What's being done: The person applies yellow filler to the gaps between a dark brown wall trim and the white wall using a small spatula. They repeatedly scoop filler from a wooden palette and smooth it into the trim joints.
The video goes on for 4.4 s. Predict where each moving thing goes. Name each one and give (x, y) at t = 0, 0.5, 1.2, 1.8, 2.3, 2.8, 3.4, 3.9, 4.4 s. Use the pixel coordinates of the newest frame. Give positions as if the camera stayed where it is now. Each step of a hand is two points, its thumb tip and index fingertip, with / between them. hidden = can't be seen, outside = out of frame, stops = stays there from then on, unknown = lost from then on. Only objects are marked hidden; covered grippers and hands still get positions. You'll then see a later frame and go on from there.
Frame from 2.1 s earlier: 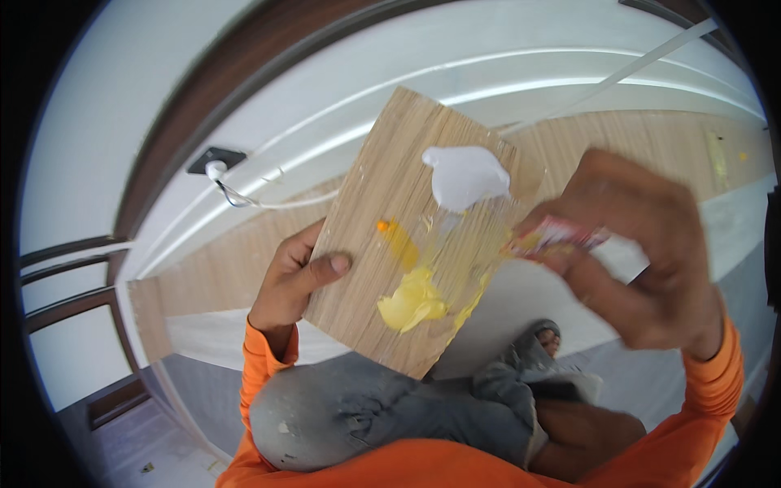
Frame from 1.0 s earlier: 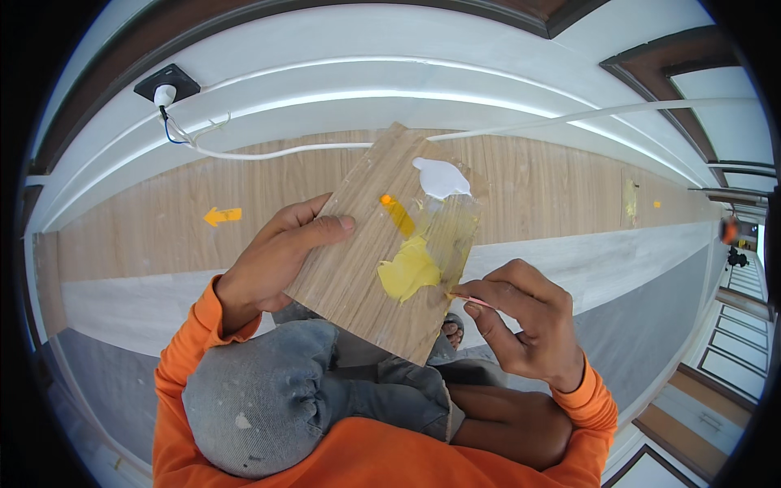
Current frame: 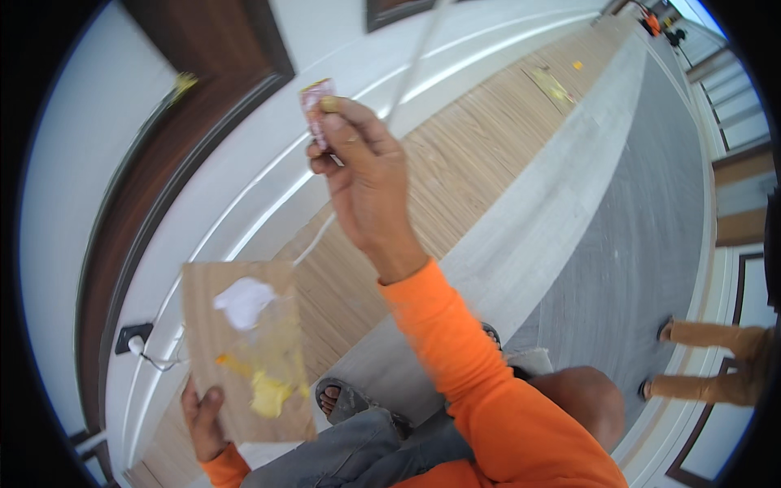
wooden palette board with filler: (246, 351) (127, 399) (193, 397) (203, 390) (202, 391) (199, 391) (200, 391) (202, 392) (197, 396)
small red card spatula: (320, 110) (316, 110) (338, 103) (316, 99) (305, 110) (313, 107) (301, 112) (302, 112) (306, 100)
left hand: (215, 394)/(207, 358) (168, 429)/(160, 401) (174, 448)/(169, 423) (185, 445)/(176, 414) stops
right hand: (340, 119)/(325, 103) (332, 122)/(319, 111) (330, 116)/(340, 95) (306, 124)/(319, 86) (303, 130)/(308, 94) (309, 125)/(315, 87) (297, 131)/(302, 97) (303, 130)/(306, 93) (298, 122)/(302, 88)

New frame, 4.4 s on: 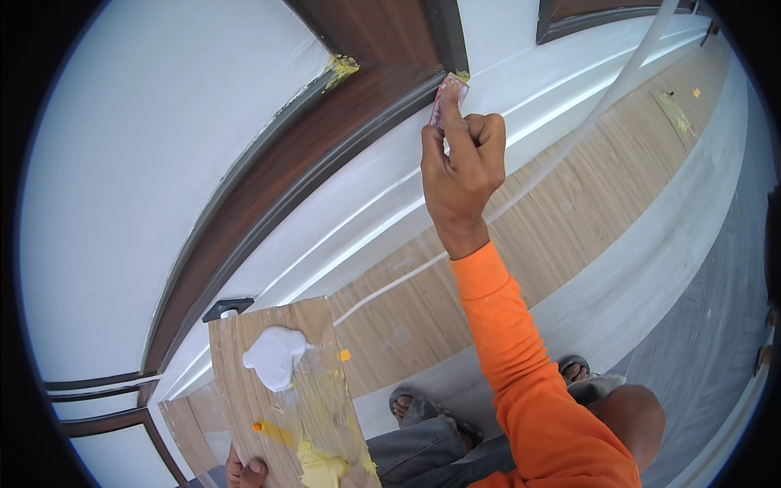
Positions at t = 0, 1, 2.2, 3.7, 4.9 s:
wooden palette board with filler: (287, 400) (290, 396) (307, 398) (432, 350) (434, 345)
small red card spatula: (448, 101) (446, 119) (477, 98) (468, 82) (529, 84)
left hand: (259, 460)/(252, 424) (261, 456)/(252, 419) (272, 465)/(265, 425) (398, 365)/(413, 346) (400, 363)/(415, 339)
right hand: (435, 124)/(445, 87) (449, 132)/(453, 95) (477, 115)/(478, 84) (476, 86)/(465, 67) (537, 90)/(532, 71)

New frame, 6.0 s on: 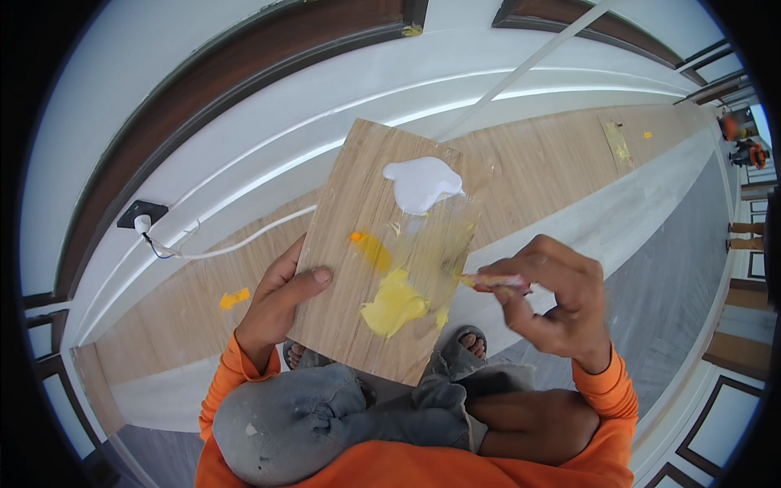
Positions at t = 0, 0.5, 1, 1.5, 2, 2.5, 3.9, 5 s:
wooden palette board with filler: (390, 250) (393, 263) (374, 254) (382, 251) (382, 248) (359, 258) stops
small red card spatula: (494, 282) (456, 329) (490, 293) (573, 194) (533, 44) (499, 37) (496, 32) (499, 24)
left hand: (327, 273)/(335, 227) (338, 276)/(341, 235) (329, 268)/(335, 233) (344, 272)/(353, 231) (339, 276)/(350, 238) (311, 286)/(320, 251) stops
right hand: (509, 290)/(493, 272) (478, 339)/(463, 323) (500, 300)/(489, 298) (601, 233)/(565, 198) (540, 47)/(542, 36) (501, 39)/(513, 37) (497, 35)/(512, 33) (505, 30)/(511, 22)

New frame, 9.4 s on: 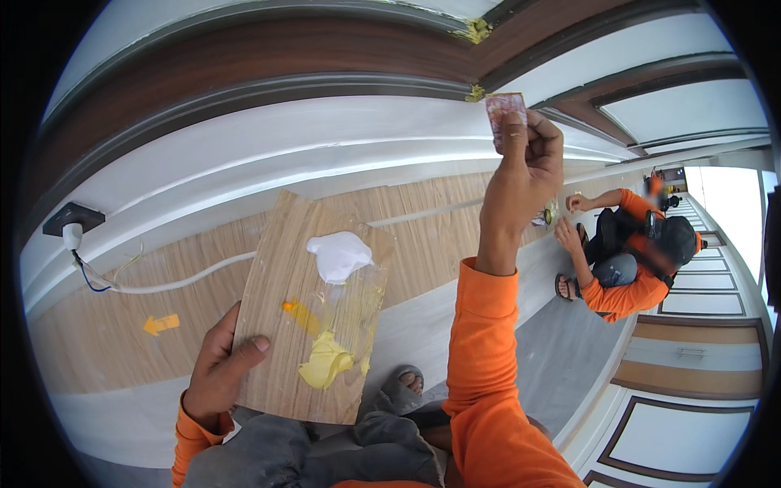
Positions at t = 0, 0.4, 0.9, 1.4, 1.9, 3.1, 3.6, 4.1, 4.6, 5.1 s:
wooden palette board with filler: (312, 310) (313, 310) (311, 311) (299, 310) (267, 317) (270, 308) (187, 323) (170, 335) (294, 312) (336, 338)
small red card spatula: (506, 118) (491, 112) (502, 121) (505, 132) (484, 126) (484, 162) (470, 127) (476, 137) (499, 324) (442, 392)
left hand: (267, 341)/(268, 295) (265, 342)/(267, 297) (264, 343)/(266, 298) (249, 344)/(250, 295) (219, 350)/(214, 301) (220, 348)/(219, 295) (147, 395)/(129, 305) (142, 423)/(119, 325) (233, 365)/(215, 292) (281, 374)/(264, 306)
right hand: (515, 114)/(519, 114) (494, 112)/(504, 114) (507, 118)/(514, 119) (518, 137)/(516, 130) (487, 133)/(484, 118) (498, 173)/(470, 162) (472, 141)/(463, 123) (479, 150)/(470, 134) (487, 331)/(493, 316) (471, 392)/(451, 386)

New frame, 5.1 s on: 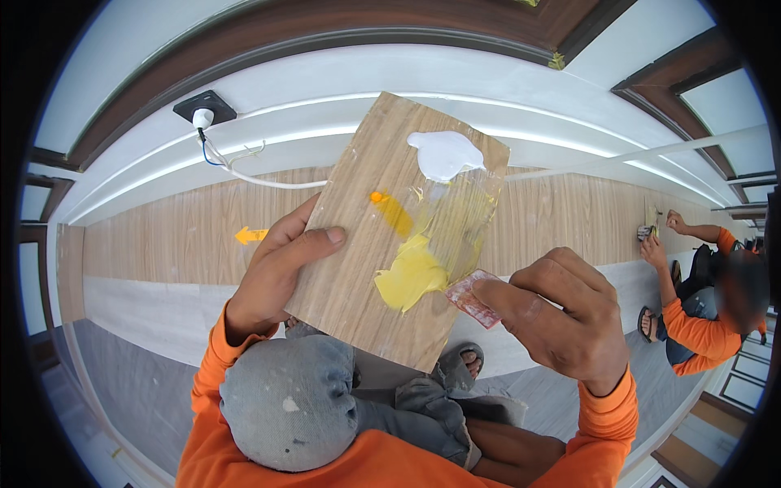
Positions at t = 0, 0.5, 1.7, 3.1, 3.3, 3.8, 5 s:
wooden palette board with filler: (399, 232) (385, 241) (192, 189) (125, 201) (143, 201) (165, 217) (164, 230)
small red card spatula: (478, 298) (466, 308) (617, 112) (578, 107) (571, 109) (570, 99) (582, 104)
left hand: (337, 234)/(347, 195) (339, 243)/(361, 203) (147, 235)/(188, 203) (76, 248)/(104, 254) (84, 244)/(110, 247) (89, 243)/(112, 241) (89, 260)/(107, 245)
right hand: (510, 317)/(488, 284) (496, 322)/(475, 305) (633, 145)/(614, 137) (563, 113)/(583, 114) (554, 111)/(588, 108) (541, 101)/(582, 93) (554, 110)/(595, 101)

